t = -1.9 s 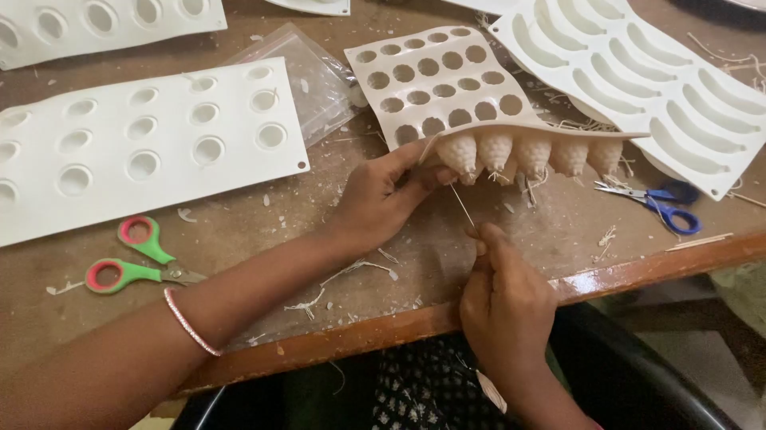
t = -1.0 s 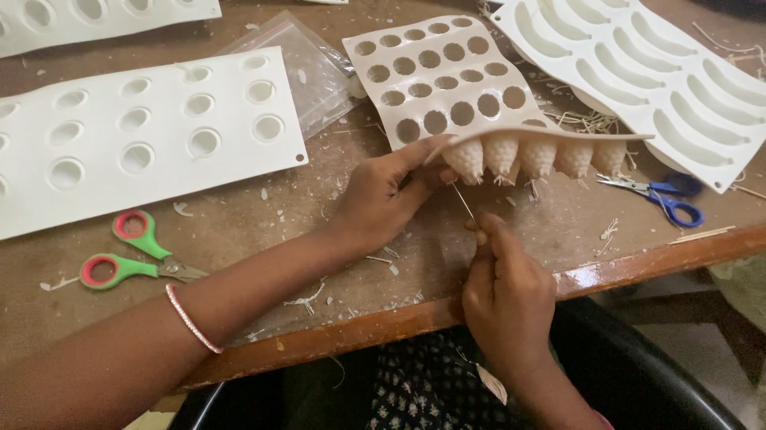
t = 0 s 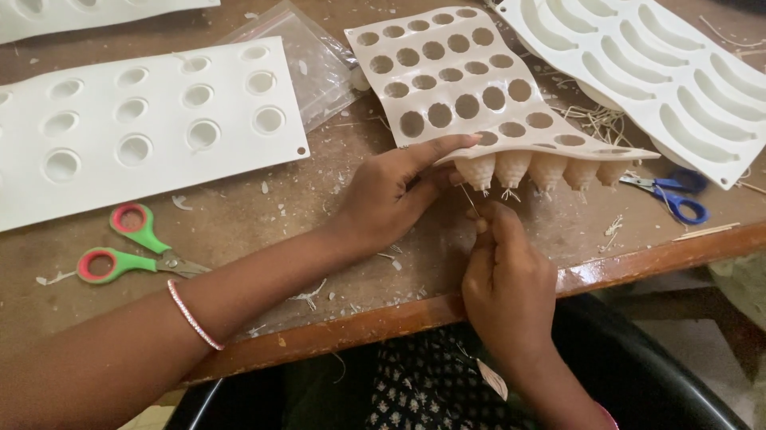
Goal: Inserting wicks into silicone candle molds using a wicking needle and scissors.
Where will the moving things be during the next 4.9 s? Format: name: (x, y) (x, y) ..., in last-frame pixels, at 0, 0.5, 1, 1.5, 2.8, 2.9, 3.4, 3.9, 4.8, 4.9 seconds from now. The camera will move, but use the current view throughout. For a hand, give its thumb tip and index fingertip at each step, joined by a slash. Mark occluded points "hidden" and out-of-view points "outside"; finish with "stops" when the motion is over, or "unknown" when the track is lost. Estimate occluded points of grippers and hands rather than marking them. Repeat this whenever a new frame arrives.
beige silicone berry mold: (474, 98) (476, 99) (473, 102) (475, 103) (478, 111) (478, 112) (471, 126) (464, 112) (477, 129) (473, 126)
thin metal wicking needle: (468, 196) (469, 198) hidden hidden (450, 149) (450, 148) hidden hidden hidden hidden
short white wick string: hidden hidden hidden hidden (469, 213) (469, 215) (456, 217) (441, 219) (449, 222) (451, 221)
left hand: (456, 176)/(476, 134) (460, 182)/(478, 141) (462, 187)/(479, 148) (462, 192)/(480, 151) (463, 185)/(480, 154) (462, 189)/(480, 162) (472, 200)/(495, 188) (468, 192)/(436, 174) (460, 170)/(444, 173) (453, 167)/(440, 175)
right hand: (482, 227)/(483, 207) (483, 225)/(485, 223) (484, 230)/(487, 229) (481, 234)/(485, 213) (478, 237)/(477, 220) (477, 236)/(474, 217) (566, 265)/(565, 241) (486, 161)/(467, 162) (571, 104)/(566, 84) (667, 164)/(657, 173)

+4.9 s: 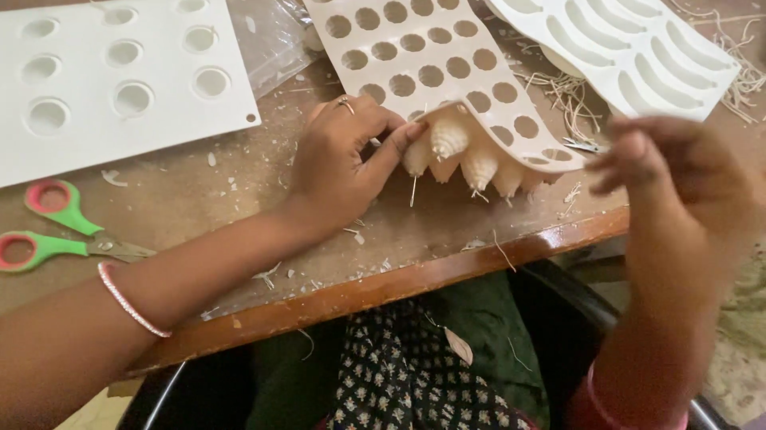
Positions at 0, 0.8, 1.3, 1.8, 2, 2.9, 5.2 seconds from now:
beige silicone berry mold: (437, 90) (426, 69) (424, 56) (421, 56) (422, 60) (427, 66) (433, 52)
thin metal wicking needle: hidden (503, 203) (486, 126) (464, 127) (458, 129) hidden hidden
left hand: (415, 134)/(403, 143) (402, 116)/(403, 110) (467, 188)/(473, 125) (445, 138)/(449, 125) (444, 137)/(449, 128) (426, 179)/(463, 133) (418, 105)/(412, 83)
right hand: (628, 134)/(618, 143) (526, 197)/(509, 192) (504, 113)/(497, 116) (491, 124)/(482, 121) (471, 147)/(477, 125) (500, 153)/(502, 142) unknown

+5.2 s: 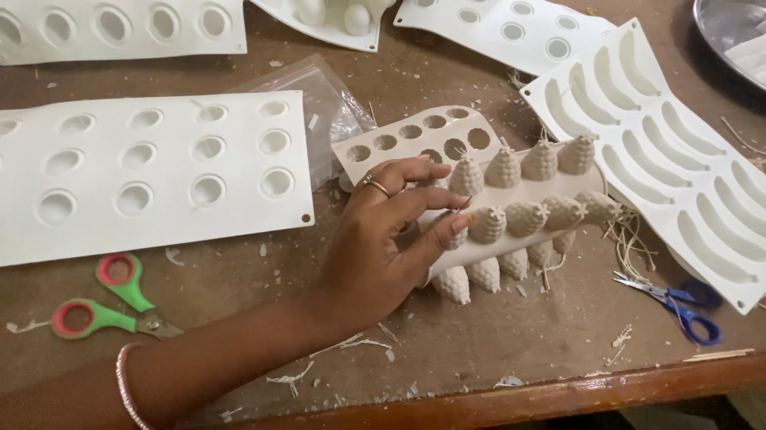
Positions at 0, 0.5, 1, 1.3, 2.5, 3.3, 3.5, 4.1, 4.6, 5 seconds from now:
beige silicone berry mold: (479, 185) (467, 196) (468, 189) (467, 188) (484, 168) (504, 156) (501, 161) (496, 161) (495, 162) (502, 156)
thin metal wicking needle: hidden (456, 208) (458, 202) (465, 230) (459, 216) (462, 223) stops
short white wick string: hidden hidden hidden (496, 271) hidden (461, 234) (463, 236) (457, 237) (455, 241) (463, 235)
left hand: (461, 229)/(457, 206) (455, 234)/(449, 217) (457, 232)/(450, 213) (458, 248)/(456, 229) (451, 230)/(459, 214) (463, 230)/(466, 220) (466, 235)/(470, 222) (466, 233)/(464, 228) (468, 235)/(464, 229) (469, 231)/(468, 218)

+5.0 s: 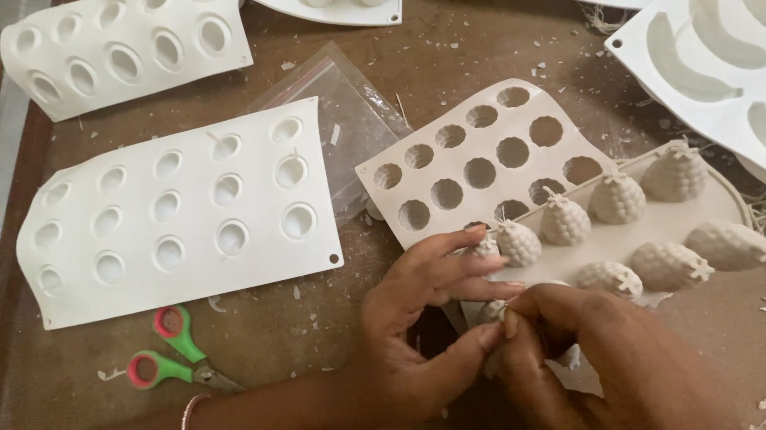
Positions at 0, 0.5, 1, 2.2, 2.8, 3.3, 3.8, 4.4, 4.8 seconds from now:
beige silicone berry mold: (551, 203) (535, 201) (525, 201) (494, 319) (490, 312) (475, 311) (493, 288) (500, 299) (503, 299)
short white wick string: (500, 308) (511, 304) (506, 302) hidden outside outside (501, 414) outside outside
left hand: (495, 326)/(494, 306) (488, 305)/(490, 296) (461, 293)/(475, 276) outside/(485, 397) outside/(533, 426) outside/(500, 415) outside/(472, 423) outside outside
right hand: (511, 353)/(524, 334) (520, 336)/(533, 305) (537, 327)/(552, 287) outside (612, 417)/(583, 381) (570, 366)/(555, 360) (550, 373)/(542, 356) (561, 381)/(543, 368) (567, 379)/(550, 370)

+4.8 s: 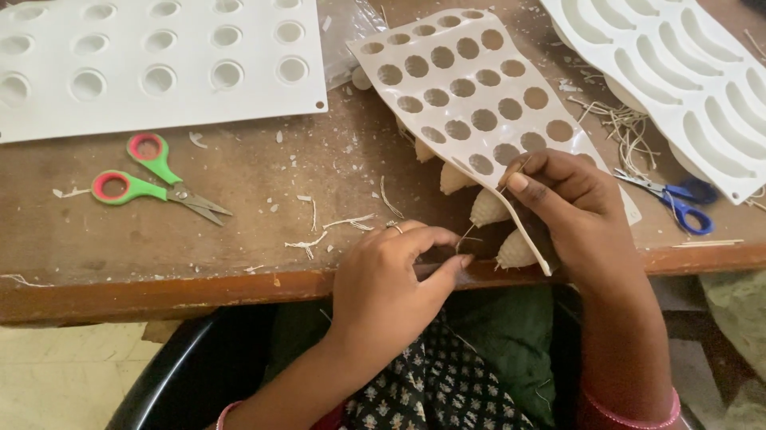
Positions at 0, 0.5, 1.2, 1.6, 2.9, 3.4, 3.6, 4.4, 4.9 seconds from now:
beige silicone berry mold: (481, 125) (485, 123) (487, 124) (483, 121) (477, 146) (481, 141) (485, 143) (383, 92) (383, 92)
thin metal wicking needle: hidden hidden (544, 157) (563, 158) (506, 190) (511, 185) (509, 179) hidden hidden
short white wick string: (463, 238) (469, 235) (467, 219) (477, 218) hidden hidden hidden hidden hidden
left hand: (462, 261)/(450, 244) (455, 255)/(447, 255) (460, 248)/(454, 246) (462, 243)/(457, 241) (438, 238)/(438, 225) (444, 244)/(439, 232) (443, 254)/(444, 237) (335, 164)/(341, 144) (617, 186)/(612, 175)
right hand: (515, 177)/(503, 182) (521, 176)/(508, 180) (546, 162)/(528, 164) (571, 153)/(547, 151) (526, 173)/(512, 177) (528, 175)/(514, 174) (524, 167)/(510, 165) outside outside

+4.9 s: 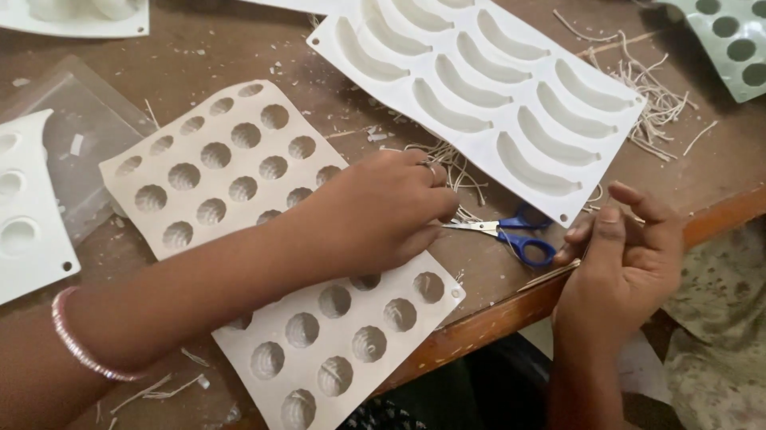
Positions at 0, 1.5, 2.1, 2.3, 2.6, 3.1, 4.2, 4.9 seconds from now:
short white wick string: hidden (428, 219) (391, 195) (387, 206) (389, 208) (408, 192) (413, 213) (418, 229)
left hand: (432, 226)/(427, 211) (423, 179)/(440, 186) (385, 166)/(406, 176) (390, 172)/(412, 179) (395, 173)/(417, 181) (399, 181)/(408, 170) (407, 197)/(415, 190) (414, 206)/(424, 211)
right hand: (611, 206)/(616, 189) (482, 163)/(468, 154) (430, 204)/(419, 207) (449, 172)/(431, 178) (452, 171)/(442, 151) (441, 187)/(422, 173) (437, 193)/(429, 192) (434, 195)/(430, 193)

